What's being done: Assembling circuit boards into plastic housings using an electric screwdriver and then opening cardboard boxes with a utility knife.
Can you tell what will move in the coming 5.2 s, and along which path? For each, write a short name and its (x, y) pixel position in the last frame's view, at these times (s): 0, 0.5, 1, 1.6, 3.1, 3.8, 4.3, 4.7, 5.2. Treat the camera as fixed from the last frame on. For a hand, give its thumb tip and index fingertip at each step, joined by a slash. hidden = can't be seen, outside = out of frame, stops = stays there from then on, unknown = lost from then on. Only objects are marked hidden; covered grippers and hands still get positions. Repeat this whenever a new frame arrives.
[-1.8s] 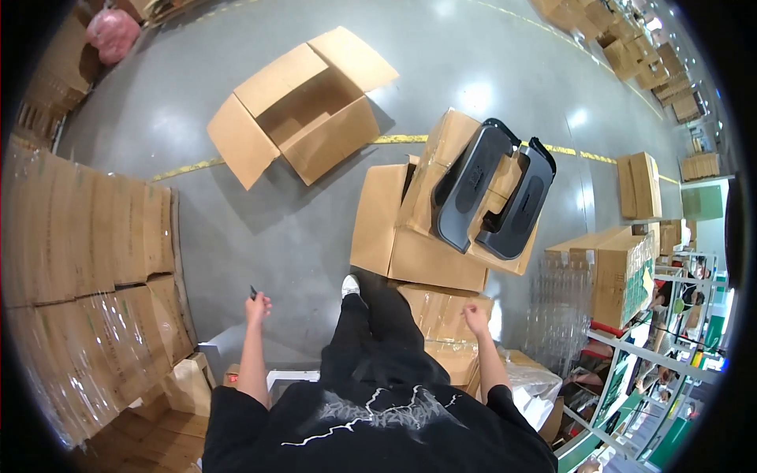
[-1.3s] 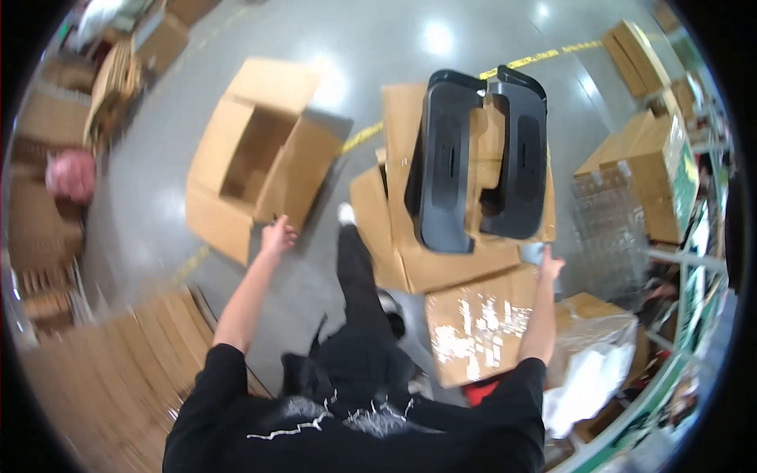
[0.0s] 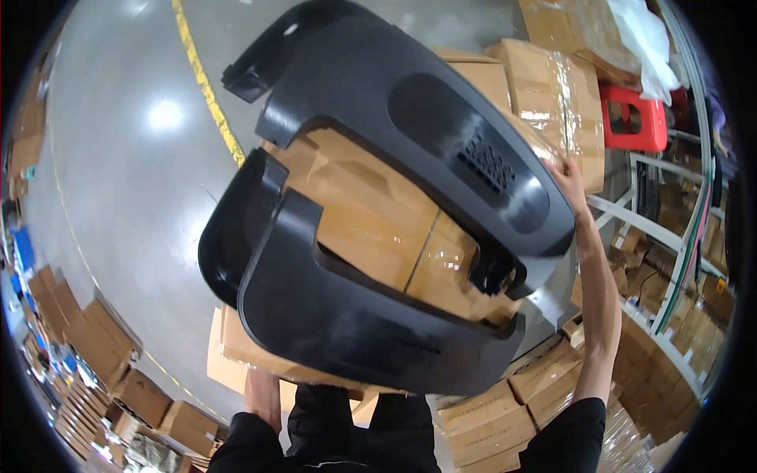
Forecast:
black utility knife: hidden hidden (418, 311) hidden (353, 428) outside outside outside outside
taped carton topped with black plastic housings: (396, 219) (506, 305) (520, 341) (486, 353) (463, 422) (463, 422) hidden hidden hidden
empty brown cardboard box: (225, 361) (225, 361) (225, 361) (225, 361) (313, 428) outside outside outside outside
empty brown cardboard box: (475, 77) (475, 77) (475, 77) (475, 77) (429, 145) (373, 228) (84, 278) (122, 300) (122, 300)
left hand: (287, 171)/(303, 167) (416, 192)/(428, 194) (486, 246)/(488, 250) (472, 292)/(472, 297) (361, 414)/(358, 416) outside outside outside outside
right hand: (529, 161)/(536, 161) (596, 327)/(597, 325) (541, 411)/(544, 408) (518, 411)/(520, 408) (408, 275)/(411, 242) (228, 388)/(251, 358) (159, 466)/(147, 415) outside outside

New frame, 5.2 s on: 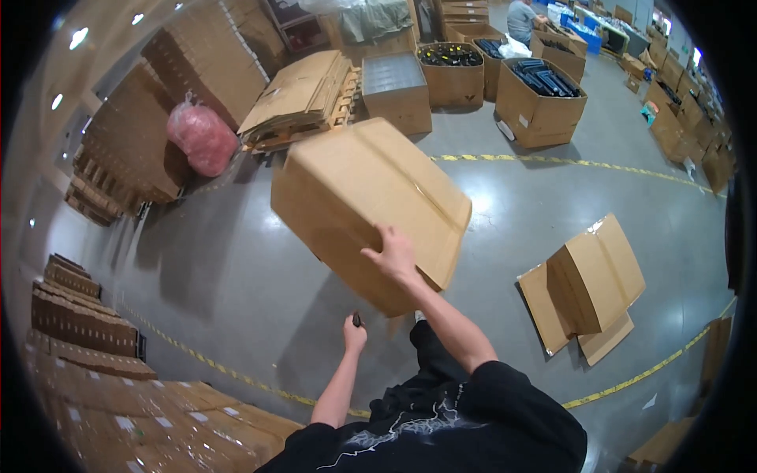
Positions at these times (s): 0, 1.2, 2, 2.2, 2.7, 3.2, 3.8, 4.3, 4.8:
black utility knife: (357, 319) (357, 179) (435, 156) (449, 148) (437, 149) (464, 156) (381, 153) (351, 189) (426, 157)
empty brown cardboard box: (373, 213) (370, 163) (379, 165) (387, 171) (389, 167) (385, 167) (381, 166) (372, 169) (388, 171)
left hand: (354, 317)/(355, 318) (304, 230)/(307, 231) (370, 172)/(369, 163) (372, 181)/(373, 173) (377, 179)/(370, 179) (380, 181)/(376, 181) (389, 178)/(386, 177) (380, 175)/(384, 183) (381, 180)/(385, 181)
right hand: (375, 251)/(388, 231) (357, 180)/(360, 177) (440, 154)/(433, 155) (451, 149)/(449, 147) (435, 147)/(439, 149) (458, 159)/(464, 162) (378, 154)/(383, 155) (353, 187)/(356, 185) (421, 155)/(424, 164)

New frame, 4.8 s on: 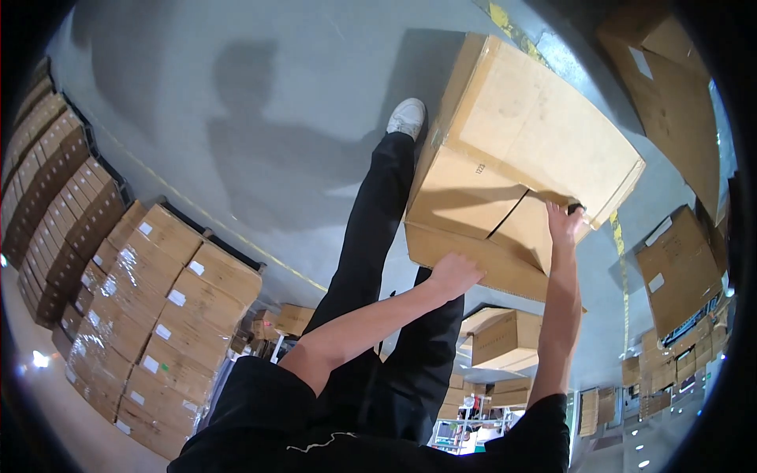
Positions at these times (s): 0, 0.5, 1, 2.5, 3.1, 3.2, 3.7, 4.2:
black utility knife: (575, 209) (584, 271) (597, 224) (583, 248) (494, 203) (488, 226) (495, 235) hidden
empty brown cardboard box: (520, 166) (527, 174) (555, 190) (572, 236) (533, 219) (523, 214) (530, 204) (581, 386)
left hand: (468, 277)/(473, 273) (450, 263)/(457, 245) (495, 188)/(498, 194) (558, 209)/(558, 178) (446, 317)/(448, 275) (443, 286)/(424, 244) (435, 257)/(426, 217) (405, 345)/(417, 330)
right hand: (576, 203)/(564, 197) (588, 262)/(575, 252) (594, 226)/(591, 226) (584, 251)/(584, 242) (502, 202)/(495, 205) (489, 205)/(472, 211) (505, 229)/(500, 217) (568, 390)/(564, 384)

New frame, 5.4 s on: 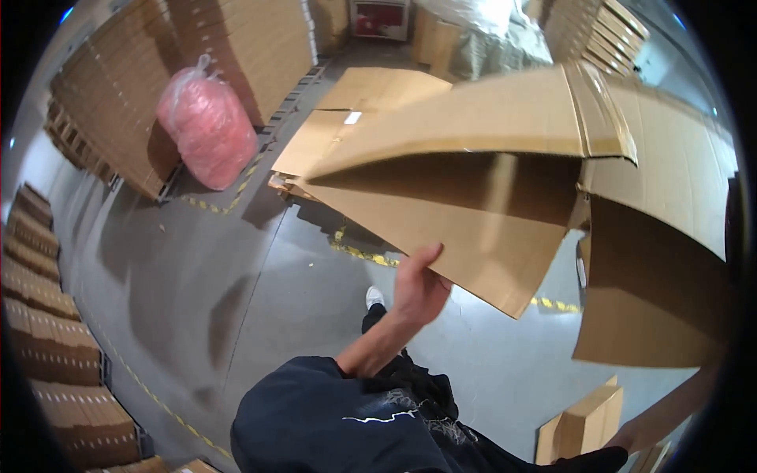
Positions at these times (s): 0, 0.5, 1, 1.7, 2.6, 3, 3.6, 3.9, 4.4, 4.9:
black utility knife: hidden (641, 132) (587, 204) (498, 286) (566, 411) (586, 466) (616, 448) (615, 445) outside outside
empty brown cardboard box: (532, 189) (467, 101) (415, 153) (656, 387) stops
empty brown cardboard box: (582, 426) (582, 426) (582, 426) (582, 426) (582, 426) (582, 426) (582, 426) (582, 426) (576, 462) (574, 460)
left hand: (433, 243)/(441, 225) (500, 158)/(509, 160) (343, 238)/(342, 240) (433, 177)/(428, 182) (635, 348)/(629, 349) (658, 380)/(654, 381) (629, 424)/(625, 424) (629, 434)/(625, 435) outside outside

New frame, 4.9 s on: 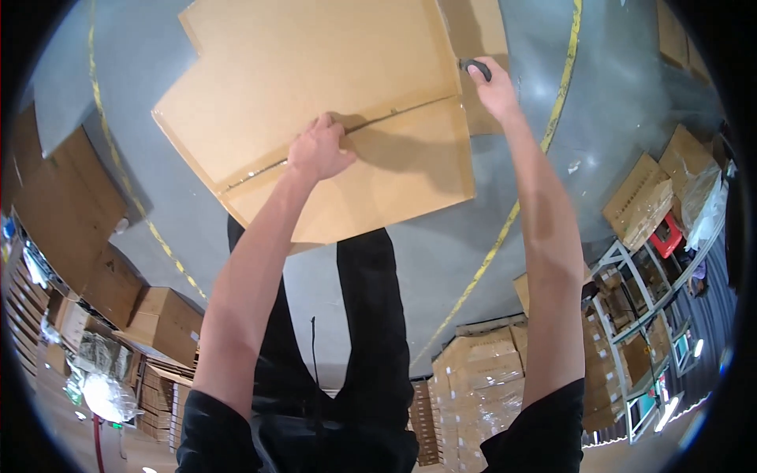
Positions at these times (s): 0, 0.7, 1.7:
black utility knife: (477, 69) (476, 74) (315, 88)
empty brown cardboard box: (331, 118) (318, 124) (309, 121)
left hand: (346, 151)/(337, 132) (348, 157)/(338, 144) (309, 201)/(298, 196)
right hand: (478, 64)/(480, 60) (471, 70)/(468, 66) (312, 95)/(327, 68)

